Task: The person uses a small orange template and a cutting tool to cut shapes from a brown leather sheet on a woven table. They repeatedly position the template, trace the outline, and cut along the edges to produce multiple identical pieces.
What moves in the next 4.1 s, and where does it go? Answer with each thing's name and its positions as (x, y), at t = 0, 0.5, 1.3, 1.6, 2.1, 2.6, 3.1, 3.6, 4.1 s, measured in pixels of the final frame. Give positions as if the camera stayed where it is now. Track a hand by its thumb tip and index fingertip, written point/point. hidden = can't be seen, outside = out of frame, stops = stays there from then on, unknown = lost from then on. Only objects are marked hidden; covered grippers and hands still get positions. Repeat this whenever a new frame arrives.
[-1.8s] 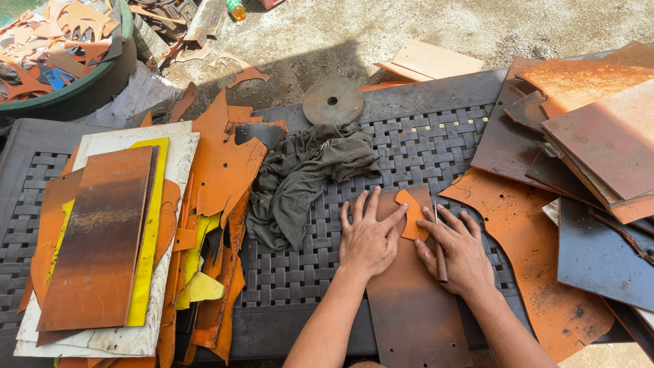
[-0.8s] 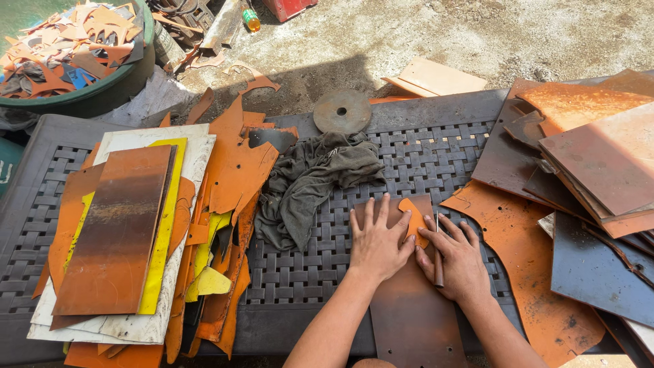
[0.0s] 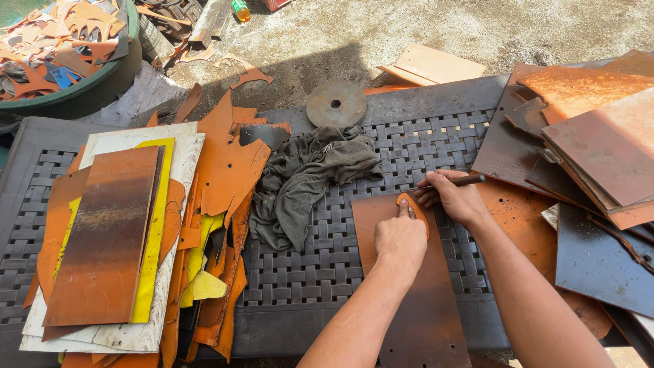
small orange template: (416, 211) (418, 213) (420, 214) (425, 233) (414, 212) (403, 191) (409, 231) stops
wooden-handled scribing awl: (455, 182) (457, 184) (470, 268) (465, 280) (453, 270) (525, 246) (409, 184) (401, 188) (377, 210)
left hand: (411, 234)/(408, 220) (407, 236)/(408, 208) (409, 232)/(406, 220) (408, 225)/(407, 225) (415, 222)/(415, 220) (416, 222)/(421, 221) (438, 237)/(432, 231) (441, 240)/(433, 235) (444, 239)/(432, 236)
right hand: (430, 173)/(421, 185) (432, 176)/(422, 189) (448, 246)/(434, 252) (443, 253)/(429, 256) (426, 245)/(421, 260) (497, 213)/(491, 229) (386, 196)/(398, 211) (381, 206)/(394, 219) (372, 210)/(390, 209)

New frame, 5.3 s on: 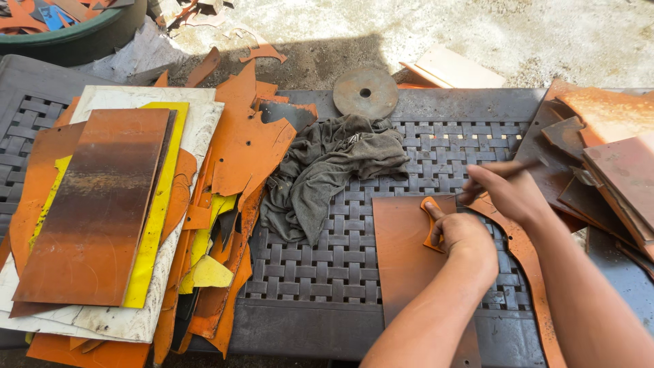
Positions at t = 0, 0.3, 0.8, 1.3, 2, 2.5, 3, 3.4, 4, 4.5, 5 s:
small orange template: (433, 224) (405, 285) (380, 294) (395, 320) (401, 304) (415, 263) (411, 267) (406, 259) stops
wooden-handled scribing awl: (503, 172) (502, 356) (463, 333) (456, 303) (447, 290) (452, 280) (445, 296) (440, 288) stops
left hand: (463, 247)/(454, 238) (412, 330)/(395, 288) (393, 324)/(368, 296) (379, 325)/(370, 322) (384, 290)/(391, 291) (407, 290)/(395, 252) (402, 281)/(397, 246) (397, 274)/(396, 249) (396, 274)/(395, 249) (385, 269)/(396, 249) (393, 271)/(395, 249)
right hand: (471, 168)/(467, 188) (475, 334)/(482, 322) (441, 317)/(456, 308) (440, 292)/(457, 282) (424, 282)/(417, 259) (434, 275)/(432, 251) (414, 292)/(418, 256) (412, 286)/(413, 252) (409, 287)/(411, 252) (410, 284)/(412, 252) (404, 299)/(415, 251)

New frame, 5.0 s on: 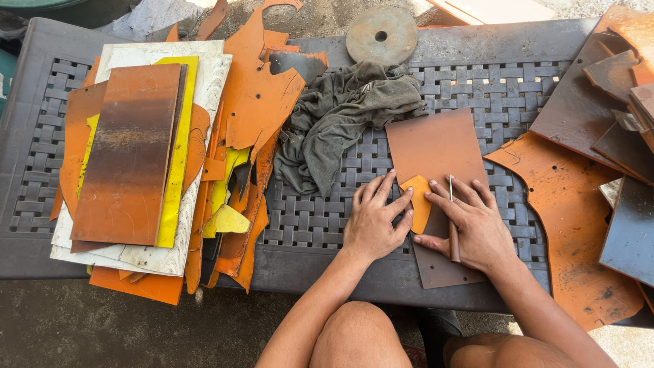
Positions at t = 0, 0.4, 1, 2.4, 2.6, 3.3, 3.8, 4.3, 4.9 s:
wooden-handled scribing awl: (453, 228) (452, 228) (454, 227) (455, 229) (492, 173) (465, 155) (457, 257) (436, 291) (437, 280)
left hand: (408, 214)/(410, 194) (410, 211)/(411, 194) (413, 213)/(411, 194) (422, 223)/(416, 203) (409, 221)/(415, 201) (405, 215)/(409, 204) (409, 214)/(407, 214) (430, 205)/(431, 206) (428, 211)/(430, 211)
right hand: (417, 239)/(430, 193) (417, 238)/(430, 194) (417, 238)/(430, 195) (421, 240)/(432, 198) (460, 159)/(445, 166) (438, 148)/(434, 168) (437, 227)/(438, 239) (419, 263)/(419, 250) (419, 257)/(422, 247)

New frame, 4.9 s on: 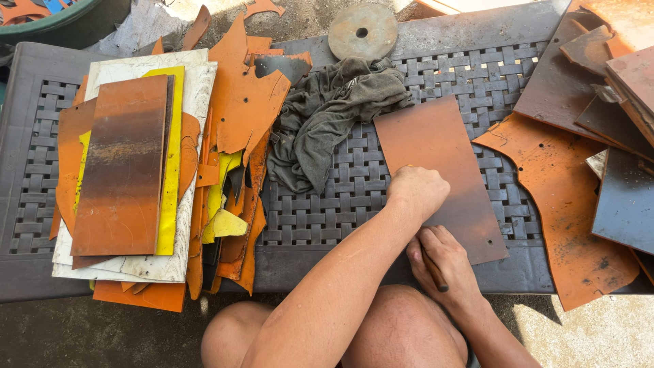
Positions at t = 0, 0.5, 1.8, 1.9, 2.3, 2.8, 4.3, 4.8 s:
small orange template: hidden (402, 173) (414, 212) (416, 214) (412, 198) (411, 200) (419, 231) (424, 206)
wooden-handled scribing awl: (431, 266) (537, 221) (393, 167) (384, 184) (419, 136) (417, 137) (459, 196) (478, 205)
left hand: (418, 200)/(419, 200) (426, 203)/(429, 201) (446, 225)/(435, 226) (448, 223)/(434, 224) (431, 218)/(419, 205) (428, 218)/(418, 204) (388, 227)/(400, 220) (406, 219)/(413, 192)
right hand: (412, 245)/(415, 236) (513, 184)/(505, 181) (381, 188)/(395, 190) (378, 190)/(383, 190) (393, 139)/(403, 159) (389, 145)/(400, 163) (450, 183)/(453, 174) (452, 189)/(455, 173)

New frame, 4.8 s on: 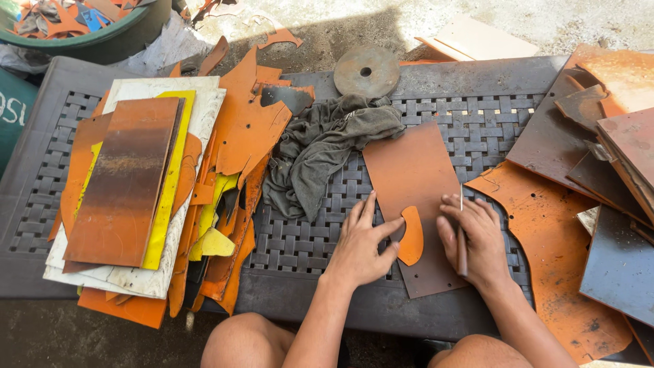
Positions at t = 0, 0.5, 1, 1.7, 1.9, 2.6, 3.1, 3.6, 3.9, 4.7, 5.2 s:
small orange template: (412, 236) (421, 209) (420, 207) (421, 207) (420, 207) (420, 207) (419, 207) (419, 207) (419, 208) (424, 204) (426, 204)
wooden-handled scribing awl: (462, 240) (443, 235) (443, 234) (442, 233) (442, 233) (442, 232) (442, 232) (442, 232) (442, 232) (469, 168) (462, 173)
left hand: (394, 248)/(402, 222) (414, 225)/(412, 195) (414, 225)/(412, 197) (413, 225)/(412, 197) (413, 224)/(412, 196) (396, 222)/(412, 196) (397, 221)/(413, 196) (396, 222)/(412, 196) (397, 221)/(412, 195) (412, 227)/(412, 203) (412, 225)/(414, 196)
right hand: (438, 223)/(442, 207) (420, 237)/(424, 204) (420, 236)/(421, 203) (419, 236)/(421, 202) (419, 235)/(421, 203) (418, 235)/(420, 202) (418, 235)/(419, 201) (419, 235)/(420, 202) (419, 235)/(420, 202) (447, 157)/(431, 175) (434, 165)/(424, 176)

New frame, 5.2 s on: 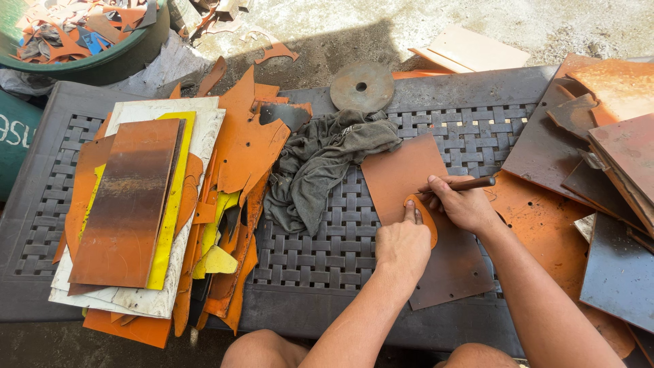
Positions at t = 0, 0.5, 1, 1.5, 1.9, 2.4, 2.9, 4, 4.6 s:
small orange template: (425, 218) (425, 215) (432, 234) (422, 213) (413, 197) (413, 232) (412, 231) (416, 226) (413, 221)
wooden-handled scribing awl: (460, 186) (465, 263) (476, 282) (454, 282) (514, 275) (423, 181) (409, 191) (401, 159) (494, 230)
left hand: (412, 239)/(413, 209) (417, 236)/(412, 216) (419, 228)/(417, 229) (423, 232)/(423, 229) (426, 227)/(426, 229) (441, 240)/(432, 236) (440, 247)/(432, 243) (435, 248)/(427, 242) (435, 261)/(429, 258)
right hand: (432, 178)/(422, 189) (443, 233)/(441, 237) (453, 260)/(435, 254) (425, 258)/(425, 259) (490, 252)/(486, 250) (393, 190)/(399, 207) (386, 209)/(400, 226) (383, 169)/(402, 186) (466, 212)/(470, 207)

